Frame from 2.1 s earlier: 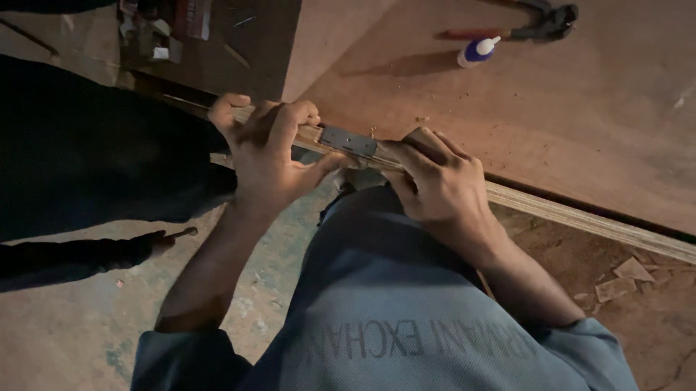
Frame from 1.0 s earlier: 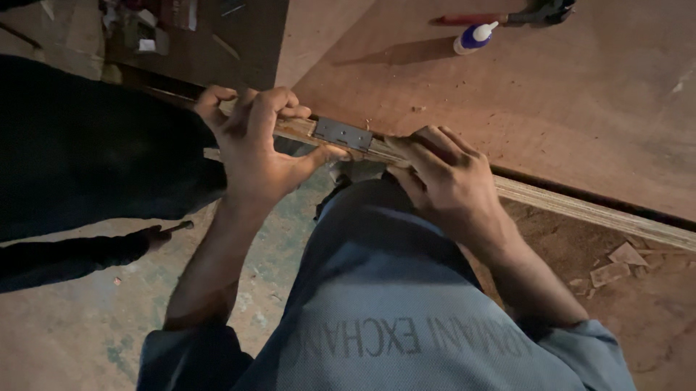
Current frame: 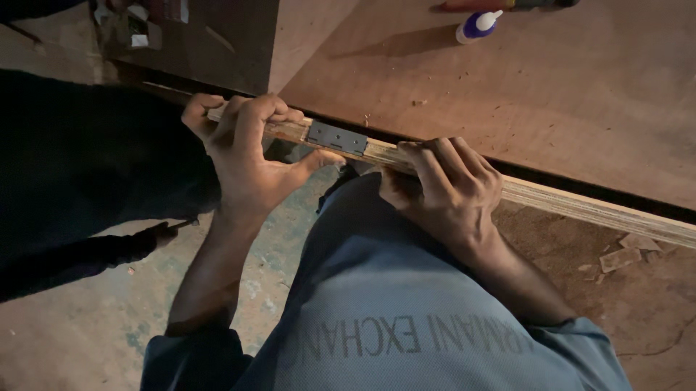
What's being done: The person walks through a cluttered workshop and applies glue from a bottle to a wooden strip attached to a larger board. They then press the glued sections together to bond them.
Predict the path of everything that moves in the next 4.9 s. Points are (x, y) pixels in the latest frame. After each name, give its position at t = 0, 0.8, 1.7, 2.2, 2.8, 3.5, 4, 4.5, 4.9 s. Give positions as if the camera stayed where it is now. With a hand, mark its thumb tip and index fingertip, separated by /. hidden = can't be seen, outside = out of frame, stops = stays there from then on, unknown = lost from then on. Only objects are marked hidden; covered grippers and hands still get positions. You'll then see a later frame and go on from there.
blue and white glue bottle: (476, 26) (476, 26) (476, 26) (469, 67) (440, 164) (415, 175) (400, 179) (417, 187) (439, 187)
plywood panel with metal hinge: (505, 188) (502, 189) (473, 179) (474, 176) (451, 185) (432, 185) (429, 186) (434, 188) (446, 193)
left hand: (335, 153)/(281, 111) (346, 160)/(278, 108) (390, 168)/(330, 121) (388, 168)/(332, 117) (377, 174)/(326, 118) (373, 179)/(327, 116) (370, 181)/(326, 115) (380, 180)/(327, 119) (383, 184)/(347, 117)
right hand: (390, 165)/(406, 148) (384, 164)/(404, 146) (473, 66)/(478, 14) (468, 91)/(471, 70) (468, 181)/(458, 137) (450, 188)/(435, 152) (439, 180)/(426, 152) (463, 188)/(445, 156) (474, 183)/(464, 153)

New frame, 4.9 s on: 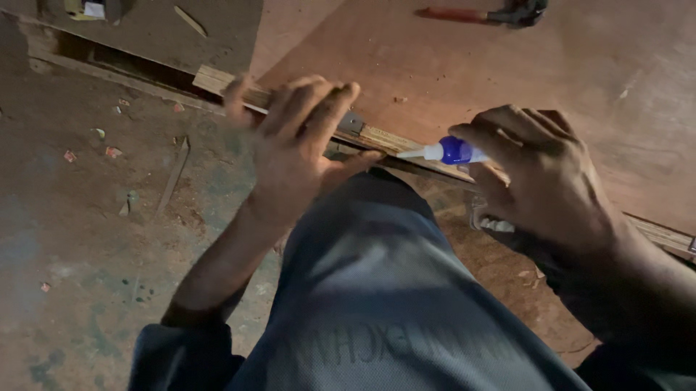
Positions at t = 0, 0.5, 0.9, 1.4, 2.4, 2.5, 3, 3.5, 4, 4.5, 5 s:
blue and white glue bottle: (455, 151) (480, 96) (488, 109) (484, 95) (480, 75) stops
plywood panel with metal hinge: (446, 168) (466, 165) (473, 164) (477, 166) (481, 164) (481, 165) (473, 167) (471, 167) (514, 173) (476, 164) (451, 157)
left hand: (385, 159)/(349, 91) (390, 155)/(366, 86) (390, 155)/(360, 87) (394, 160)/(354, 98) (397, 156)/(358, 105) (400, 155)/(357, 105) (404, 157)/(355, 106) (387, 146)/(363, 109) (389, 141)/(370, 110) (351, 134)/(353, 90) (330, 175)/(335, 159)
right hand: (467, 164)/(460, 134) (480, 113)/(479, 82) (486, 128)/(493, 93) (481, 112)/(485, 81) (528, 152)/(538, 149) (503, 176)/(509, 149) (410, 155)/(425, 132) (409, 155)/(427, 136) (403, 144)/(435, 145) (397, 146)/(429, 141) (390, 146)/(424, 140)

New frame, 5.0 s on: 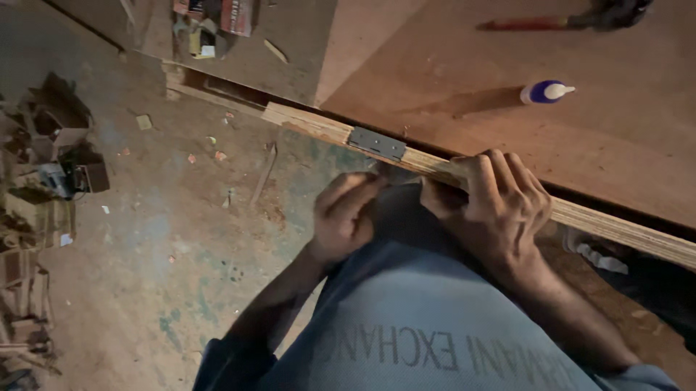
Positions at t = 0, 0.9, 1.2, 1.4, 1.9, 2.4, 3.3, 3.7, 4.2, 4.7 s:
blue and white glue bottle: (545, 92) (545, 92) (545, 92) (545, 92) (545, 92) (562, 112) (511, 191) (505, 191) (500, 192) (517, 199)
plywood panel with metal hinge: (489, 188) (528, 195) (533, 196) (524, 191) (523, 193) (524, 191) (502, 194) stops
left hand: (372, 197)/(375, 182) (425, 168)/(422, 118) (433, 176)/(425, 123) (442, 185)/(425, 131) (450, 187)/(422, 152) (451, 184)/(420, 148) (447, 186)/(416, 150) (447, 182)/(417, 149) (446, 185)/(415, 149) (448, 187)/(417, 150)
right hand: (426, 173)/(460, 169) (456, 188)/(471, 162) (470, 194)/(485, 165) (549, 194)/(561, 162) (541, 137)/(550, 78) (548, 138)/(551, 106) (511, 212)/(512, 178) (506, 211)/(506, 177) (498, 210)/(499, 176) (512, 213)/(515, 188)

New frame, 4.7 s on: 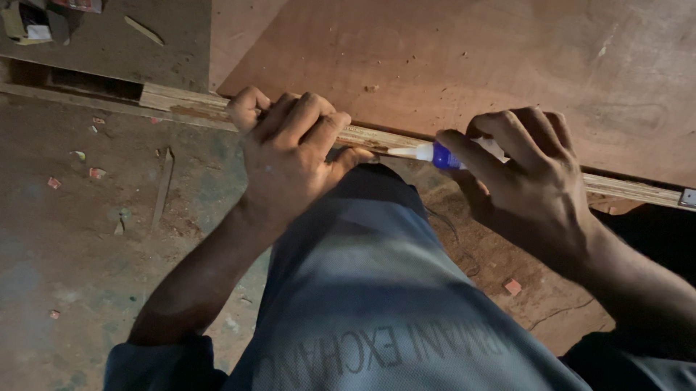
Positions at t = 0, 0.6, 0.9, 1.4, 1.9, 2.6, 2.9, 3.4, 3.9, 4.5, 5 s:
blue and white glue bottle: (445, 154) (444, 160) (447, 158) (457, 159) (417, 149) (396, 143) (427, 138) (450, 55) (444, 56) stops
plywood panel with metal hinge: (430, 152) (427, 152) (429, 152) (428, 152) (424, 153) (422, 153) (420, 154) (440, 157) (454, 159) (445, 150) (428, 142)
left hand: (380, 154)/(341, 120) (379, 160)/(340, 122) (381, 157)/(341, 122) (378, 161)/(341, 121) (374, 157)/(337, 116) (374, 155)/(340, 119) (377, 156)/(339, 119) (383, 157)/(345, 100) (383, 160)/(344, 109) (368, 153)/(347, 109) (347, 140)/(345, 115)
right hand: (442, 169)/(443, 144) (445, 176)/(446, 149) (449, 174)/(451, 144) (457, 175)/(460, 148) (426, 171)/(418, 136) (409, 160)/(396, 130) (433, 153)/(426, 128) (453, 73)/(452, 37) (467, 69)/(465, 38) (386, 157)/(397, 121) (379, 147)/(393, 123)

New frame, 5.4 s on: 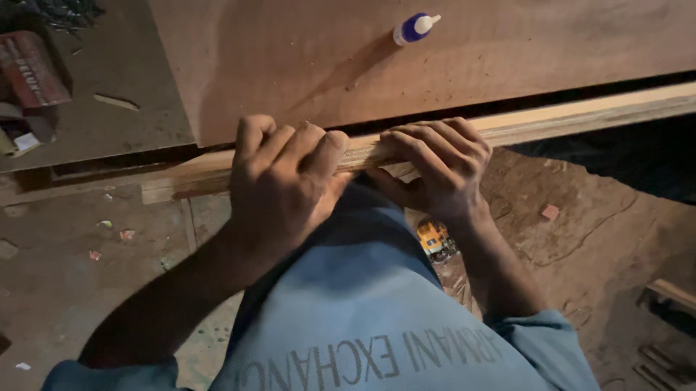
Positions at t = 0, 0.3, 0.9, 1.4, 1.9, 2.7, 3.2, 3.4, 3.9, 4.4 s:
plywood panel with metal hinge: (435, 142) (427, 136) (406, 117) (418, 113) (415, 106) (408, 108) (395, 135) (395, 129) (402, 138) (403, 136)
left hand: (347, 177)/(338, 143) (337, 182)/(327, 137) (346, 160)/(317, 134) (350, 159)/(313, 136) (359, 155)/(321, 143) (361, 152)/(320, 144) (291, 199)/(270, 196) (328, 205)/(325, 204) (350, 176)/(344, 182) (351, 173)/(343, 169)
right hand: (369, 160)/(387, 135) (369, 156)/(388, 132) (368, 149)/(381, 124) (380, 151)/(395, 127) (381, 150)/(426, 146) (377, 149)/(419, 140) (417, 161)/(397, 133) (453, 136)/(467, 86) (479, 91)/(484, 78) (474, 88)/(484, 83)

